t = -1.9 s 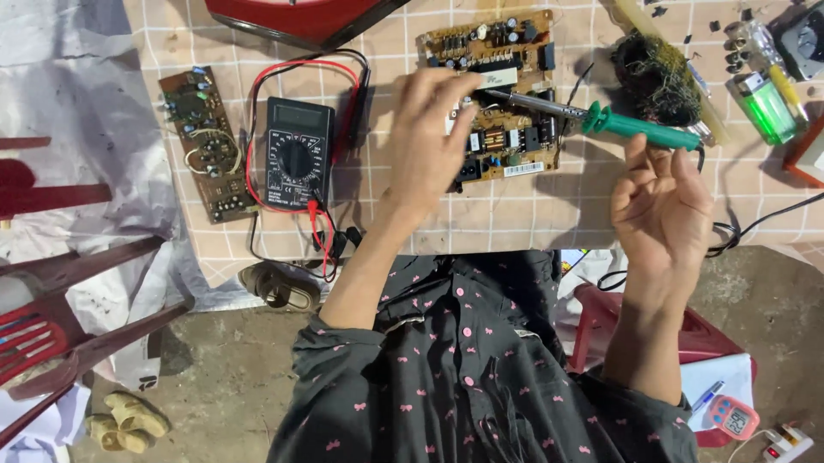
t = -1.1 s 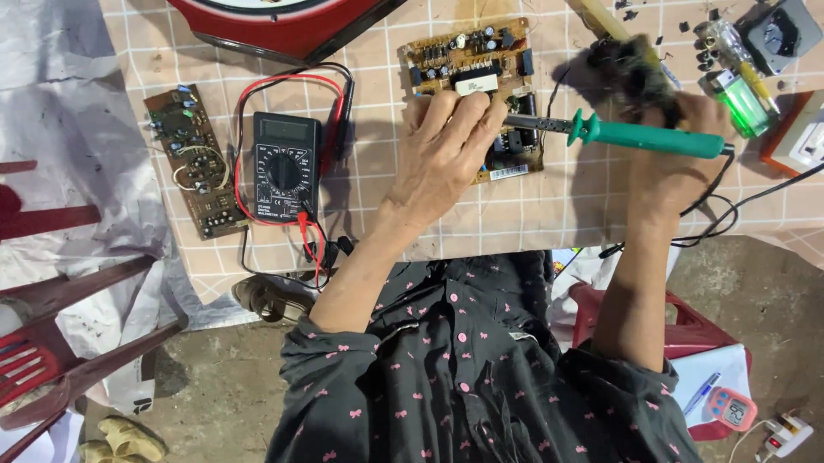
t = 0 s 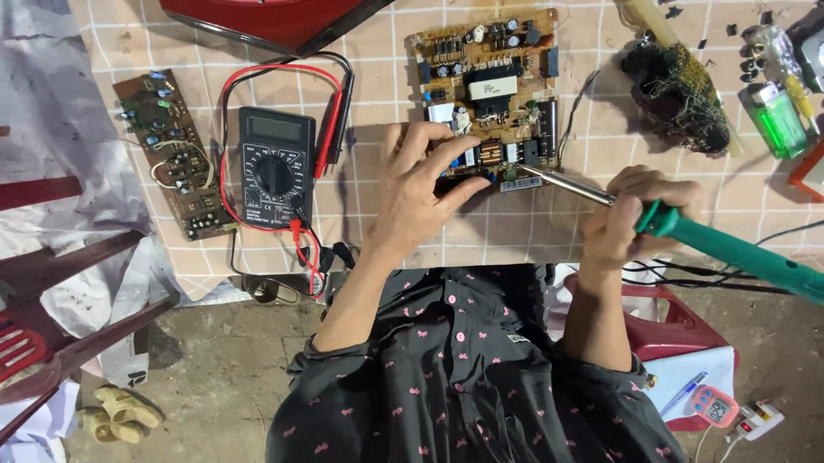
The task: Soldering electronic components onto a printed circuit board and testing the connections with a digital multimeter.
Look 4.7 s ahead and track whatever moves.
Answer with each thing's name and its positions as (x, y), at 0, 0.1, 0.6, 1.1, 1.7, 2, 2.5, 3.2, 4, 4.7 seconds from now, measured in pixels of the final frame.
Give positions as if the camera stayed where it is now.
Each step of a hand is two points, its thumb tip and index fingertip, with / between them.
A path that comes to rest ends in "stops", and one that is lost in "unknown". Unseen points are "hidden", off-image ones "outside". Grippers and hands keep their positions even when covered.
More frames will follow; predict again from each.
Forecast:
green-handled soldering iron: (672, 225) (662, 220) (639, 214) (629, 219) (636, 212) stops
right hand: (630, 192)/(643, 199) (618, 192)/(631, 196) (591, 189)/(607, 188) (575, 185)/(591, 192) (585, 186)/(604, 186) (588, 184)/(603, 183) (581, 184)/(600, 185) (578, 181)/(596, 182) (580, 178)/(599, 179) (575, 173)/(593, 181)

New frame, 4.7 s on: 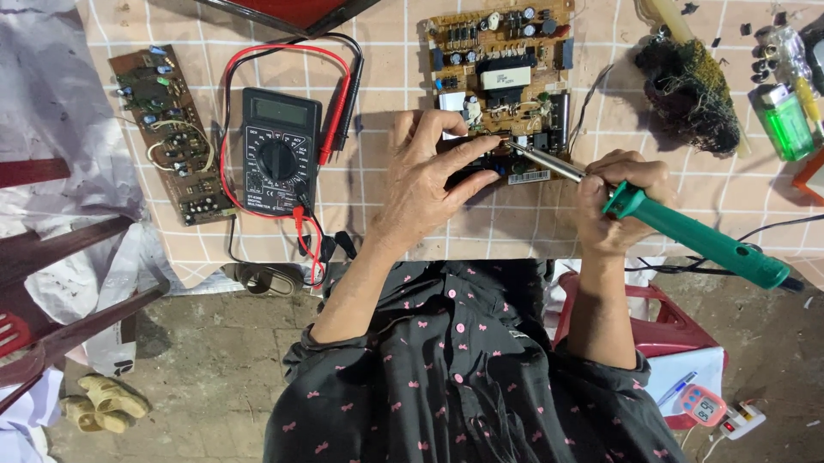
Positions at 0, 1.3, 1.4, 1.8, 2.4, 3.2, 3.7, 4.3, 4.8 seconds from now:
green-handled soldering iron: (641, 207) (649, 205) (649, 206) (644, 215) (645, 215) (647, 212) (654, 207) (662, 211) (651, 219)
right hand: (586, 167)/(603, 176) (603, 171)/(621, 178) (602, 171)/(621, 178) (604, 177)/(613, 188) (599, 184)/(617, 188) (600, 180)/(618, 184) (606, 180)/(620, 181) (613, 179)/(632, 184) (603, 191)/(622, 192)

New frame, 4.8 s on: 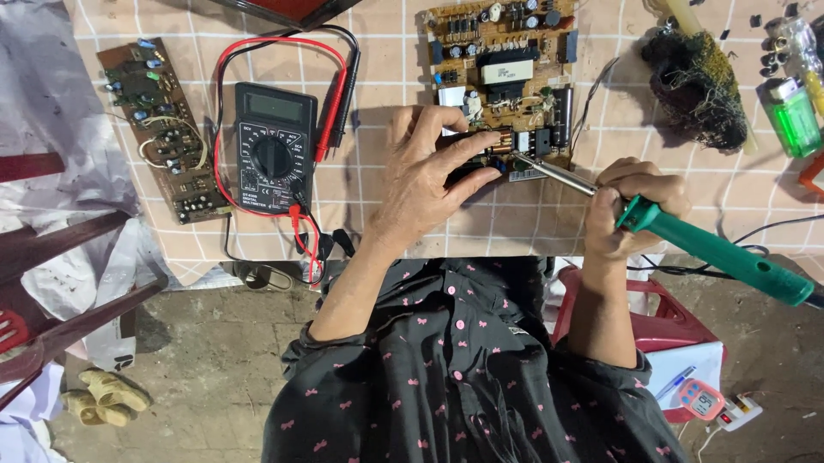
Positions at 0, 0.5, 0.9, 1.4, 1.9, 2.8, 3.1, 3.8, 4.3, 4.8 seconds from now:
green-handled soldering iron: (655, 220) (642, 228) (659, 207) (657, 208) (664, 198) (662, 205) (657, 212) (656, 216) (646, 222) (646, 217)
left hand: (498, 169)/(495, 132) (499, 167)/(497, 132) (495, 163)/(496, 131) (493, 162)/(497, 132) (491, 158)/(496, 131) (490, 160)/(494, 133) (498, 167)/(492, 134) (472, 139)/(502, 121) (493, 159)/(491, 128) (493, 159)/(487, 133)
right hand: (607, 191)/(626, 192) (595, 197)/(611, 196) (612, 175)/(631, 180) (609, 177)/(627, 181) (620, 170)/(635, 179) (614, 174)/(630, 178) (611, 184)/(628, 181) (609, 183)/(629, 184) (599, 192)/(618, 187) (599, 183)/(618, 184)

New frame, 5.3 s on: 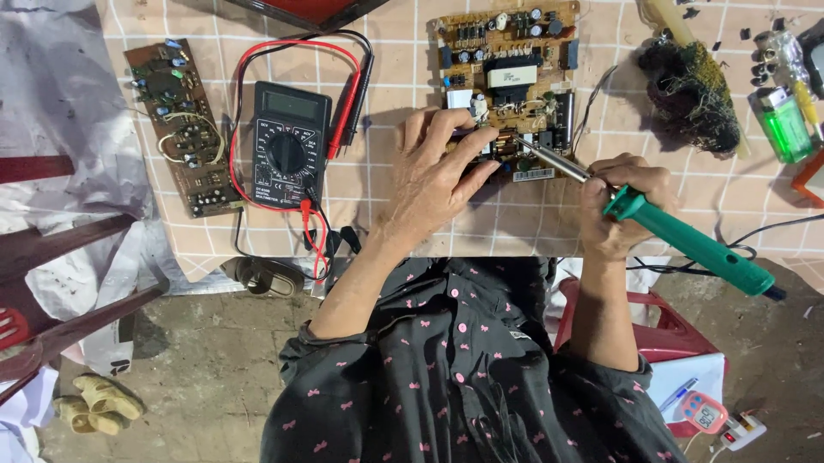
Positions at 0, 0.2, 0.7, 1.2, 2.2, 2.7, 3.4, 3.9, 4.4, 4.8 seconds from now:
green-handled soldering iron: (640, 211) (642, 211) (683, 216) (669, 203) (670, 215) (668, 215) (672, 218) (685, 201) (672, 218) (665, 218)
right hand: (591, 180)/(609, 180) (594, 179)/(612, 178) (650, 182)/(655, 190) (632, 168)/(645, 181) (632, 179)/(645, 192) (634, 175)/(642, 193) (639, 182)/(648, 198) (639, 172)/(658, 181) (642, 178)/(646, 197) (629, 180)/(643, 198)

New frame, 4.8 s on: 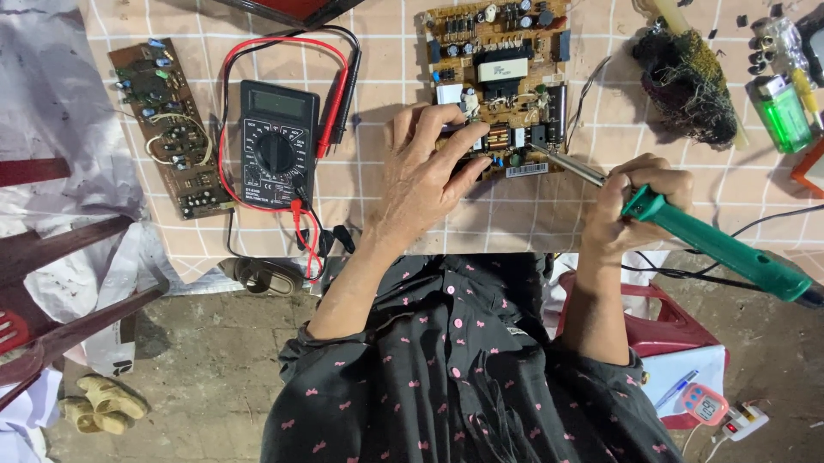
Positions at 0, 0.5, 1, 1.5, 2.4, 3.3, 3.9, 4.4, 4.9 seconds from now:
green-handled soldering iron: (659, 212) (652, 209) (651, 206) (651, 206) (653, 206) (676, 132) (662, 143) (660, 160) (659, 164)
right hand: (622, 173)/(637, 191) (623, 169)/(632, 185) (619, 166)/(628, 177) (617, 166)/(630, 179) (617, 166)/(629, 177) (625, 114)/(646, 121) (610, 117)/(631, 128) (606, 131)/(630, 141) (608, 136)/(626, 146)

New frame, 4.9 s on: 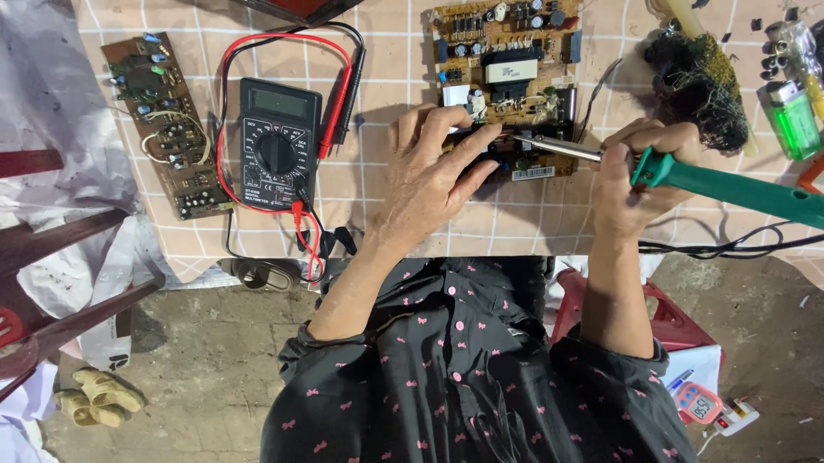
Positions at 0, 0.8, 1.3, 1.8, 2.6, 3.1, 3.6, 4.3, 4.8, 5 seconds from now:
green-handled soldering iron: (672, 174) (662, 188) (656, 199) (656, 201) (646, 208) (646, 212) (659, 213) stops
right hand: (621, 144)/(638, 154) (620, 154)/(634, 164) (610, 160)/(626, 173) (610, 161)/(626, 173) (597, 169)/(616, 179) (599, 174)/(609, 187) (607, 185)/(624, 186) (607, 175)/(623, 182) stops

